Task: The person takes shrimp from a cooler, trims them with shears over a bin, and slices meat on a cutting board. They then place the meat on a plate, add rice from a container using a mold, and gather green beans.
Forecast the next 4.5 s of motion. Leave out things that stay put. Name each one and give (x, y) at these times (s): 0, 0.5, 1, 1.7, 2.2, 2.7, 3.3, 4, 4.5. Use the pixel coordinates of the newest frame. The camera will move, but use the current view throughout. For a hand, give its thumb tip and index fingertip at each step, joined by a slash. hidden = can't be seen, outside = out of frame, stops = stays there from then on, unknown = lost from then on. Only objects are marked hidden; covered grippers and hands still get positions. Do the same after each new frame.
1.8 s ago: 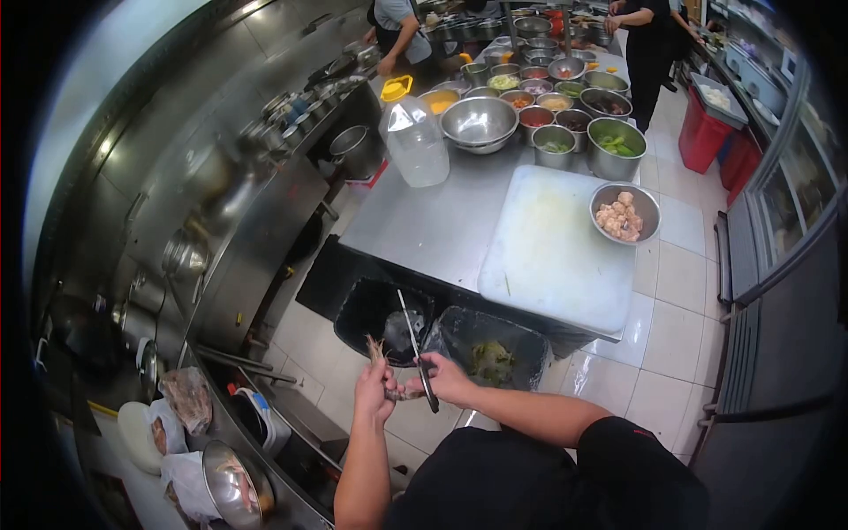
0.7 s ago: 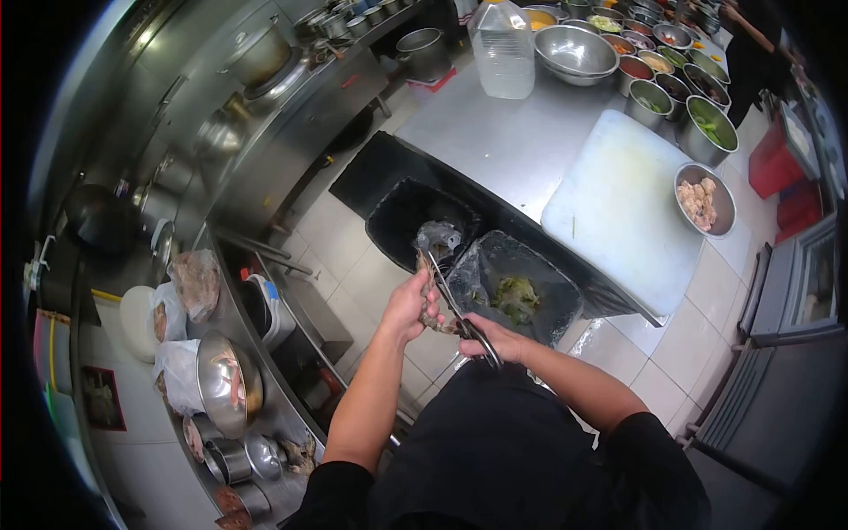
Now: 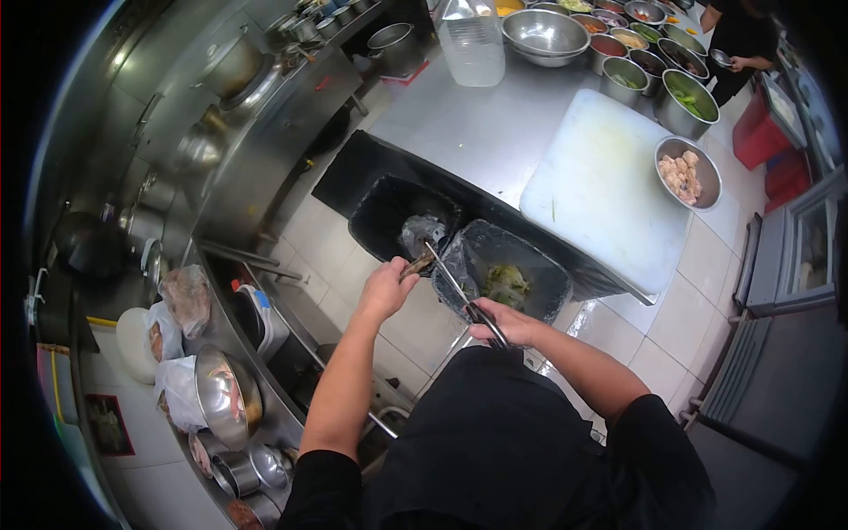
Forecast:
black-handled kitchen shears: (466, 301) (488, 285) (463, 253) (410, 249) (443, 281) (400, 309) (406, 322) (412, 305) (406, 307)
single raw shrimp: (416, 266) (426, 276) (438, 281) (423, 261) (386, 231) (353, 238) (347, 254) (374, 261) (365, 263)
left hand: (416, 277)/(405, 270) (422, 287)/(418, 275) (439, 286)/(423, 271) (419, 254)/(437, 248) (354, 204)/(375, 205) (327, 221)/(347, 218) (317, 213)/(336, 224) (333, 214)/(354, 226) (327, 212)/(344, 222)
right hand: (469, 329)/(467, 312) (482, 311)/(489, 297) (454, 288)/(463, 257) (446, 283)/(443, 246) (449, 320)/(434, 307) (454, 316)/(399, 339) (416, 365)/(406, 336) (409, 339)/(415, 325) (408, 344)/(411, 321)

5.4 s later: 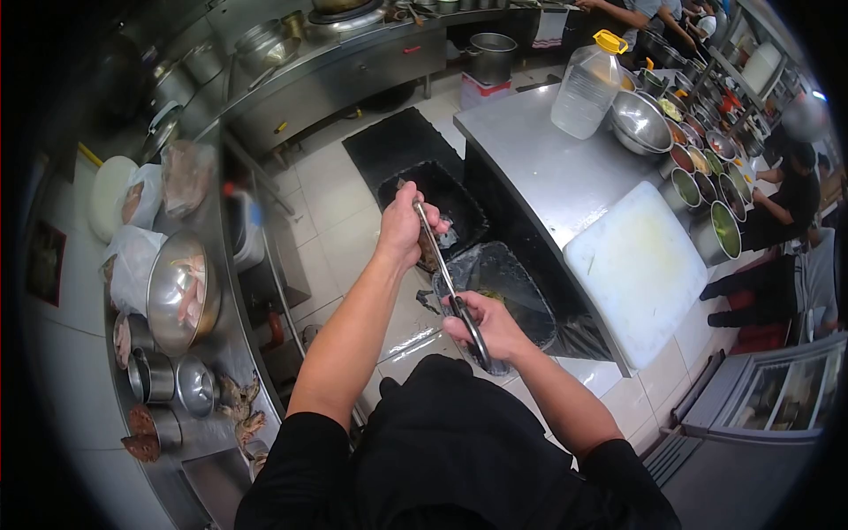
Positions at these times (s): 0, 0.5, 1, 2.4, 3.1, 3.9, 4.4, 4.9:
black-handled kitchen shears: (450, 289) (444, 290) (438, 289) (254, 361) hidden hidden hidden hidden
single raw shrimp: (427, 241) (422, 243) (417, 246) (213, 382) stops
left hand: (410, 182)/(422, 199) (407, 186)/(418, 204) (399, 187)/(411, 203) (165, 381)/(166, 381) (132, 435)/(121, 417) unknown
right hand: (442, 324)/(444, 306) (435, 326)/(438, 310) (429, 327)/(433, 312) (277, 387)/(264, 356) unknown

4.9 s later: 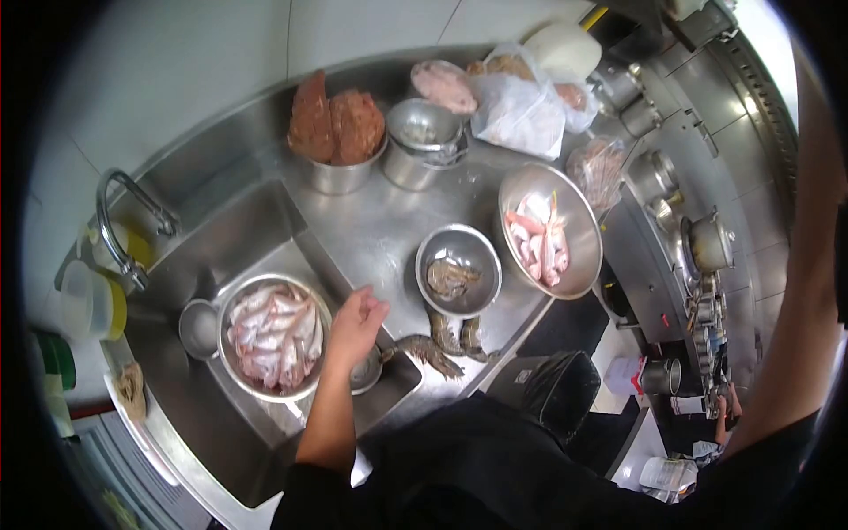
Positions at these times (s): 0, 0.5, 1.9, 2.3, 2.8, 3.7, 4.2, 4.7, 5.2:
single raw shrimp: (452, 277) (425, 271) hidden hidden hidden hidden hidden hidden hidden
bunch of raw shrimp: (449, 342) (443, 339) (515, 374) outside outside outside outside outside outside
small steel shrimp bowl: (458, 270) (423, 269) (537, 393) outside outside outside outside outside outside
left hand: (389, 304)/(371, 287) (385, 279)/(378, 266) (493, 396)/(506, 362) (598, 520)/(594, 517) outside outside outside outside outside

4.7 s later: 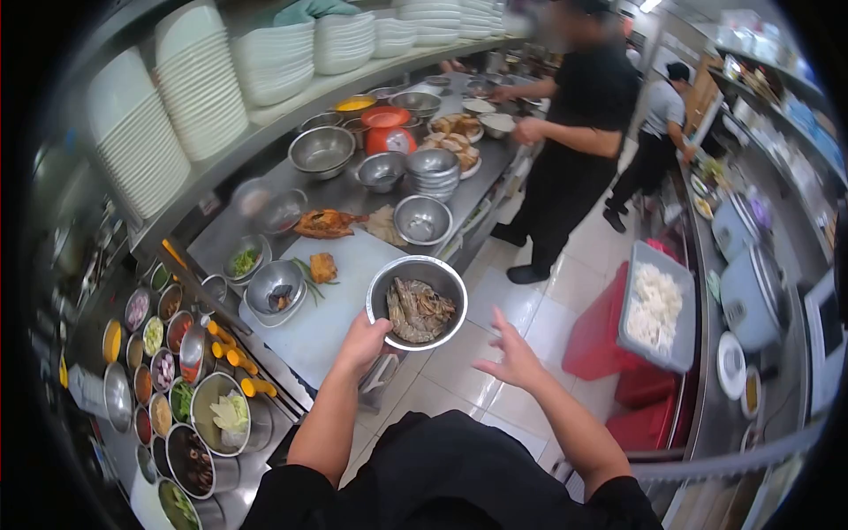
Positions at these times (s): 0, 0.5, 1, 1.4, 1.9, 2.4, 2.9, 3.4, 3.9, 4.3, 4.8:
bunch of raw shrimp: (419, 310) (467, 203) (503, 154) (495, 144) hidden hidden hidden hidden hidden hidden hidden
small steel shrimp bowl: (416, 303) (471, 197) (506, 149) (493, 142) hidden hidden hidden hidden hidden hidden hidden
yellow-handled knife: hidden hidden hidden hidden (252, 366) (221, 340) (183, 314) (229, 337) (269, 386) (312, 389) (318, 401)
steel bowl with red bits: (281, 212) (281, 212) (281, 212) (281, 212) (281, 212) (281, 212) (281, 212) (281, 212) (281, 212) (277, 212) (235, 217)
left hand: (389, 326)/(392, 306) (435, 202)/(435, 205) (341, 193)/(329, 200) (315, 302)/(302, 314) (265, 356)/(265, 360) (225, 347)/(225, 351) (154, 318)/(146, 309) (146, 359)/(137, 345) (254, 424)/(231, 421) (305, 433)/(294, 434) (322, 435)/(315, 429)
right hand: (480, 368)/(497, 321) (489, 234)/(504, 213) (514, 170)/(523, 162) (501, 157)/(503, 151) (493, 135)/(494, 130) (353, 187)/(350, 177) (341, 80)/(344, 74) (393, 16)/(396, 18) (353, 132)/(352, 128) (297, 201)/(310, 202) (247, 204)/(251, 208)

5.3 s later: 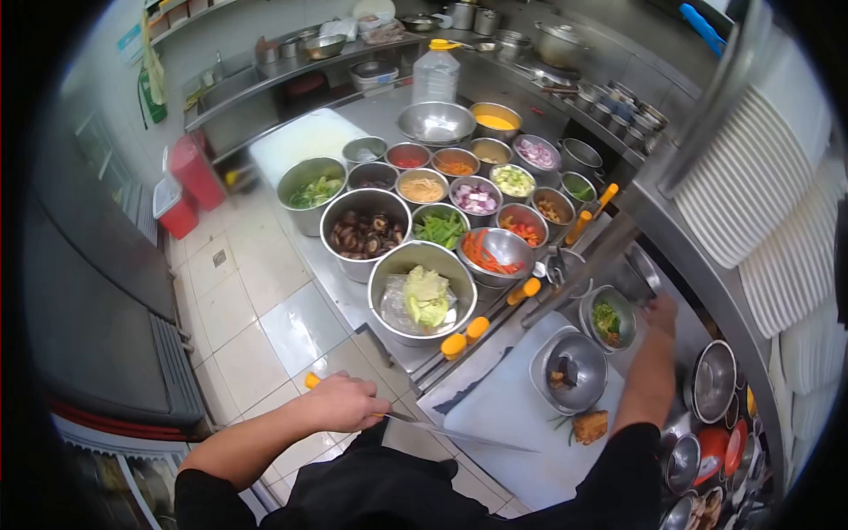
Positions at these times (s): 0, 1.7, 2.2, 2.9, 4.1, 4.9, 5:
yellow-handled knife: (417, 423) (205, 283) (363, 407) (443, 458) (489, 461) (505, 478) (519, 475)
steel bowl with red bits: (637, 273) (308, 140) stops
roast pork belly piece: (590, 425) (590, 425) (592, 425) (565, 483) (534, 460) (546, 462) (547, 459)
left hand: (376, 422)/(384, 412) (172, 307)/(171, 309) (299, 389)/(304, 378) (385, 450)/(384, 441) (436, 469)/(433, 461) (446, 483)/(445, 475) (457, 479)/(455, 473)
right hand: (657, 289)/(654, 292) (316, 245)/(332, 243) (584, 440)/(615, 418) (561, 499)/(595, 475) (560, 473)/(562, 472) (545, 481)/(567, 475) (545, 479)/(566, 475)

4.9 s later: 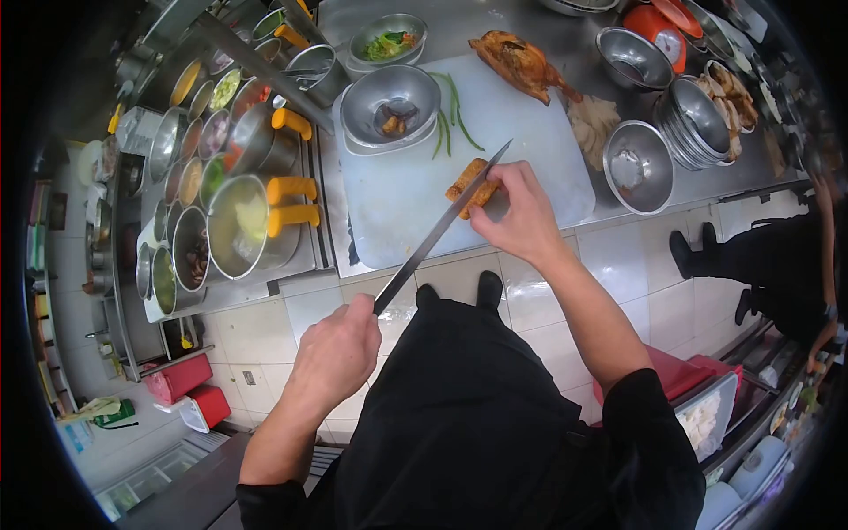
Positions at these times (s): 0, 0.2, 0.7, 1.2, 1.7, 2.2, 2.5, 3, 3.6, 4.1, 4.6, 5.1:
yellow-handled knife: (421, 253) (431, 235) (429, 244) (424, 249) (425, 205) (436, 244) (487, 195) (495, 208) (448, 221) (454, 201) (427, 199) (365, 252)
roast pork belly piece: (473, 188) (473, 186) (474, 185) (472, 184) (488, 190) (502, 186) (505, 185) (505, 185) (505, 185) (499, 182) (519, 151) (527, 156)
cut half of pork belly: hidden hidden hidden hidden (439, 168) (439, 168) (439, 168) (439, 168) (439, 168) (439, 168) (439, 168) (445, 194)
left hand: (372, 320)/(362, 315) (377, 307)/(369, 303) (379, 308)/(374, 300) (384, 299)/(380, 288) (389, 256)/(382, 252) (379, 305)/(374, 297) (447, 243)/(440, 238) (448, 260)/(438, 255) (396, 280)/(384, 270) (412, 254)/(401, 246) (391, 261)/(383, 253) (330, 318)/(322, 309)
right hand: (480, 207)/(493, 178) (480, 205)/(492, 179) (483, 209)/(496, 179) (485, 208)/(499, 179) (509, 210)/(493, 161) (509, 209)/(516, 182) (508, 209)/(517, 186) (516, 213)/(524, 190) (495, 194)/(505, 174) (492, 194)/(505, 166) (489, 175)/(515, 120) (449, 220)/(449, 171)

